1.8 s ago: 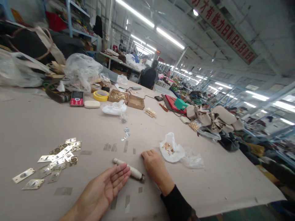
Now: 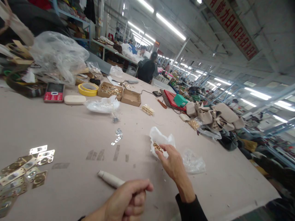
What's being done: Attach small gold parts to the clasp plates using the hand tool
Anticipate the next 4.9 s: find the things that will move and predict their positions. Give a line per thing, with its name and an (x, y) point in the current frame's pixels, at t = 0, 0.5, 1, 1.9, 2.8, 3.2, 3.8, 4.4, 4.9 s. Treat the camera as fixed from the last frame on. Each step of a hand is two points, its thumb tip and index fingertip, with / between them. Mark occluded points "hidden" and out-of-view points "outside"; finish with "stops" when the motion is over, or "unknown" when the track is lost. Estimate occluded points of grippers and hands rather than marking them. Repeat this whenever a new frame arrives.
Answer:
white wrapper with small gold parts: (160, 142) (150, 146) (150, 148) (151, 154) (150, 153) (150, 154) (150, 151) (149, 152) (151, 154)
left hand: (147, 177)/(149, 186) (128, 148)/(133, 154) (134, 157)/(141, 157) (133, 162)/(135, 168) (132, 162)/(136, 168) (132, 161)/(135, 167) (132, 162)/(136, 168) (132, 159)/(138, 161) (138, 154)/(132, 159)
right hand: (159, 150)/(160, 145) (148, 152)/(144, 151) (145, 156)/(142, 151) (163, 157)/(158, 151) (159, 155)/(155, 148) (158, 151)/(154, 148) (153, 156)/(148, 147) (152, 152)/(146, 149) (163, 148)/(165, 146)

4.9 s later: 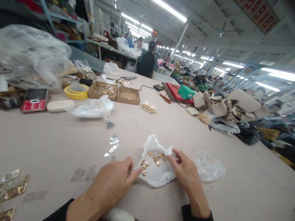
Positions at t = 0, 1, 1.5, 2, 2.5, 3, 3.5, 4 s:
white wrapper with small gold parts: (156, 162) (146, 155) (151, 136) (136, 120) stops
clear plastic bag: (209, 167) (209, 167) (209, 167) (209, 167) (202, 161) outside outside outside
left hand: (137, 167)/(130, 173) (141, 169)/(144, 173) (141, 171)/(141, 181) (141, 166)/(136, 179) (142, 192)/(138, 190) unknown
right hand: (170, 155)/(172, 150) (142, 179)/(145, 149) (154, 143)/(149, 139) (180, 141)/(181, 132) (223, 175)/(213, 170) outside outside outside

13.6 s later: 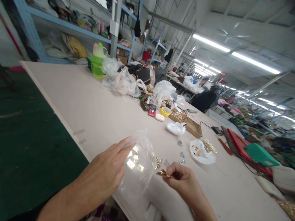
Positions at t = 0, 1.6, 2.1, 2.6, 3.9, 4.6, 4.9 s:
clear plastic bag: (138, 166) hidden (131, 156) (128, 150) (119, 148) stops
bunch of gold clasp plates: (163, 174) hidden (120, 161) (121, 161) (114, 150) stops
bunch of gold ring clasp plates: (158, 163) (155, 159) (161, 161) (134, 147) (116, 148) stops
bunch of flat gold clasp plates: (134, 159) (134, 159) (134, 159) (134, 159) (136, 163) (140, 168) (140, 169)
right hand: (165, 180)/(168, 180) (155, 167)/(153, 161) (159, 167)/(158, 163) (132, 152)/(128, 147) (141, 164)/(137, 163) (145, 174)/(138, 167) (145, 174)/(139, 169)

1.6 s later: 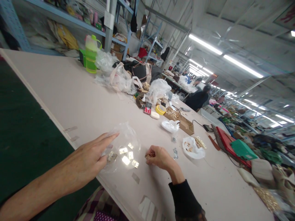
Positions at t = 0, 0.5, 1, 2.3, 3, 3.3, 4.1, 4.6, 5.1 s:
clear plastic bag: hidden (126, 153) (123, 147) (114, 145) (114, 144) (114, 144) (115, 144) (117, 145) (113, 144)
bunch of gold clasp plates: hidden (115, 158) (116, 157) (109, 147) (110, 147) (110, 148) (110, 148) (113, 147) (110, 148)
bunch of gold ring clasp plates: (150, 155) (155, 157) (130, 143) (111, 145) (112, 145) (113, 146) (113, 146) (115, 147) (112, 146)
bunch of flat gold clasp plates: (128, 156) (128, 156) (128, 156) (131, 159) (135, 164) (135, 165) (134, 166) (138, 148) (112, 149)
right hand: (149, 163)/(148, 157) (154, 162)/(153, 159) (128, 148)/(123, 143) (136, 160)/(132, 159) (139, 170)/(132, 163) (139, 169)/(134, 165) (136, 170)/(133, 169) (133, 150)/(132, 149) (133, 163)/(126, 161)

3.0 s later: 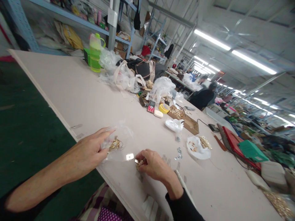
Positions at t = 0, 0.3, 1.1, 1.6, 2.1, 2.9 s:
bunch of flat gold clasp plates: (138, 163) (138, 163) (138, 164) (142, 146) (116, 147) (119, 148)
left hand: (106, 146)/(117, 130) (106, 146)/(118, 129) (107, 144)/(118, 129) (110, 146)/(123, 131) (106, 145)/(118, 129) (109, 146)/(119, 131)
right hand: (143, 168)/(136, 161) (143, 168)/(138, 164) (140, 168)/(137, 167) (137, 148)/(136, 148) (137, 162)/(130, 159) (150, 158)/(145, 156)

